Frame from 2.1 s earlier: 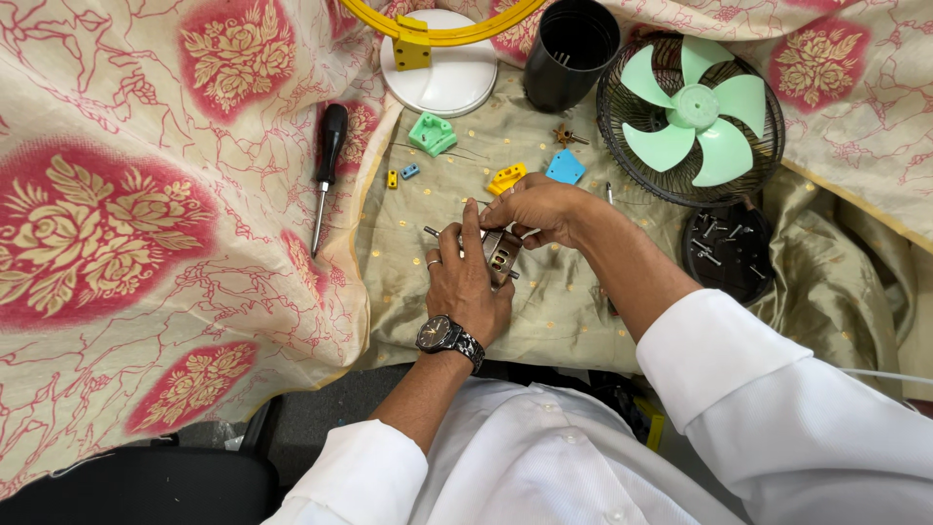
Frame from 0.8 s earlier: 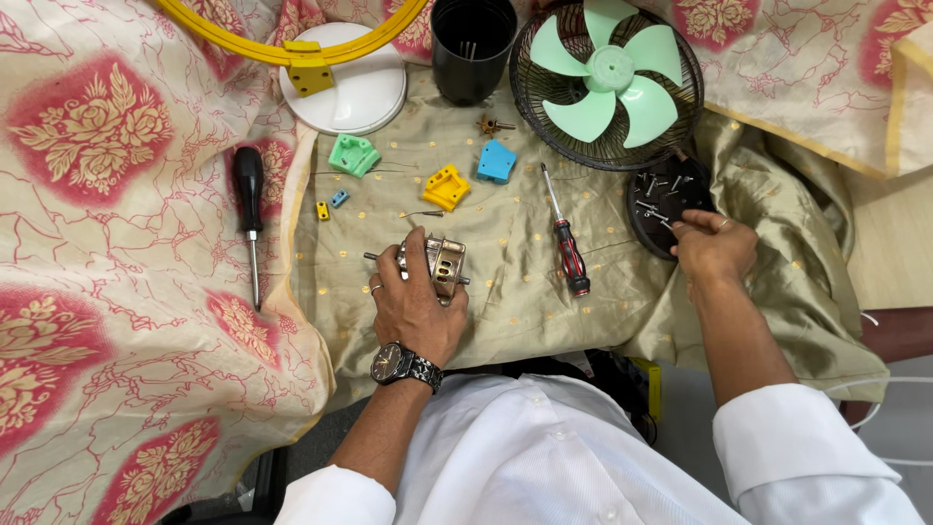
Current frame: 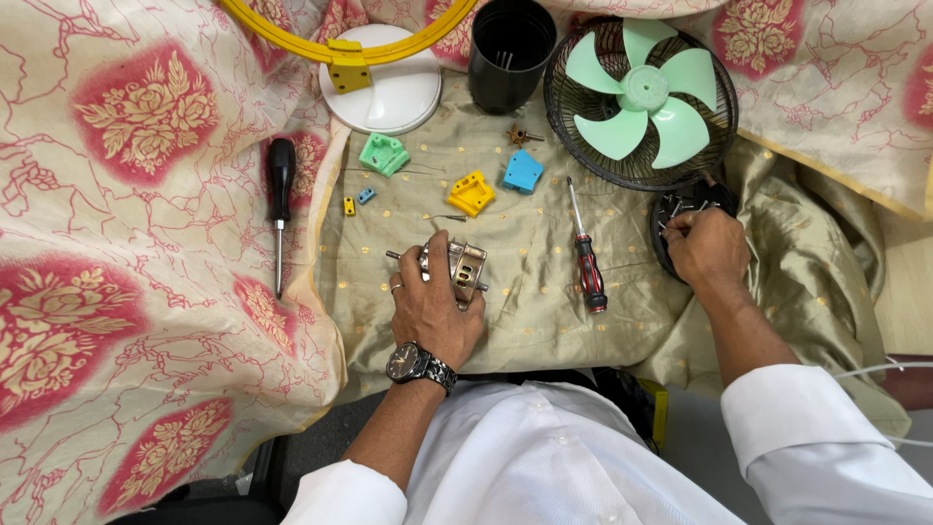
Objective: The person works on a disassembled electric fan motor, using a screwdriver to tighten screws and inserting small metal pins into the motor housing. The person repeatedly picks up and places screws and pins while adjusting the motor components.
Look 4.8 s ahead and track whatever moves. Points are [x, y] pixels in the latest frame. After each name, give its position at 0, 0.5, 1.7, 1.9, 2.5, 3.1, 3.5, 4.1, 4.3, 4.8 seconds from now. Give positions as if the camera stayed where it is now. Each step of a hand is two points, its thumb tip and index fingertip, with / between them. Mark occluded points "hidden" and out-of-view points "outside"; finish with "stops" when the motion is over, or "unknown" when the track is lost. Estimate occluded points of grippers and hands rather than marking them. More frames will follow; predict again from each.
metal fan motor: [458, 270] [451, 270] [384, 290] stops
left hand: [474, 303]/[444, 233] [476, 302]/[441, 231] [511, 237]/[496, 255] [510, 229]/[496, 253] [515, 240]/[501, 254] [513, 231]/[496, 277] [514, 236]/[502, 262] [503, 225]/[493, 269] [504, 231]/[490, 237] [494, 223]/[485, 263]
right hand: [669, 234]/[672, 227] [690, 229]/[692, 223] [531, 247]/[524, 239] [526, 251]/[519, 243] [533, 248]/[530, 238] [533, 252]/[531, 238] [536, 244]/[532, 231] [530, 241]/[523, 231] [525, 240]/[519, 231] [524, 245]/[517, 239]

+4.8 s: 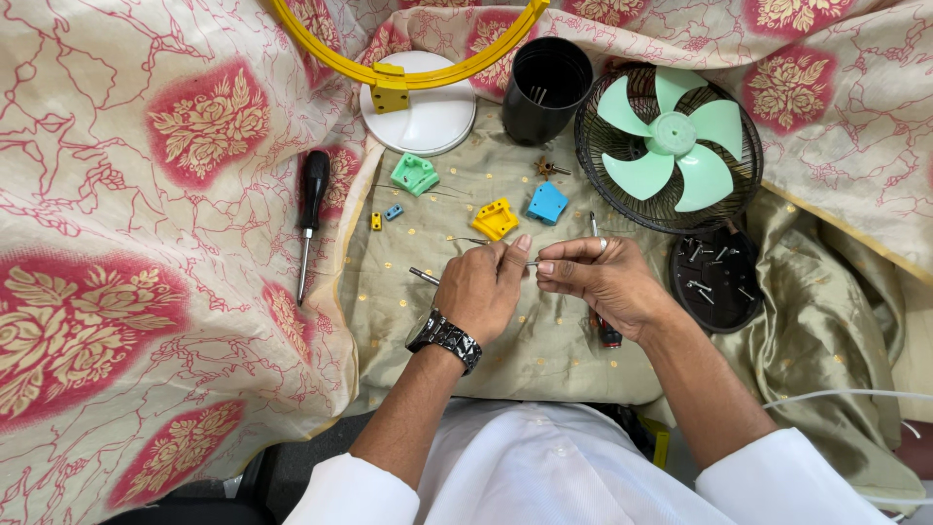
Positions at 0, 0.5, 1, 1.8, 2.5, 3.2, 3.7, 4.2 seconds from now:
left hand: [526, 240]/[512, 278] [536, 254]/[520, 273] [536, 262]/[523, 292] [540, 264]/[528, 274] [532, 252]/[517, 280] [506, 242]/[500, 278] [486, 234]/[502, 249] [529, 245]/[535, 273]

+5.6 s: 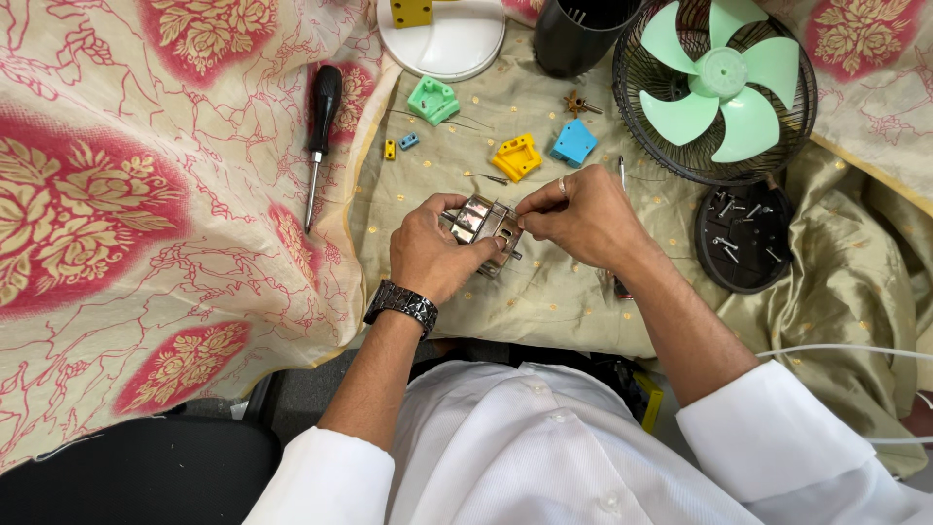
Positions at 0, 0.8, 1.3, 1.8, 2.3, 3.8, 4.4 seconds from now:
long thin metal screw: [515, 220] [509, 211] [509, 210] [501, 202] hidden hidden hidden
left hand: [499, 246]/[460, 207] [440, 211]/[437, 199] [444, 188]/[444, 171] [468, 185]/[466, 165] [490, 190]/[491, 181] [498, 200]/[484, 190] [485, 191]/[481, 179]
right hand: [528, 224]/[522, 212] [524, 220]/[516, 204] [521, 217]/[519, 213] [514, 211]/[515, 210] [511, 210]/[513, 210] [510, 212]/[508, 198] [514, 212]/[521, 209]

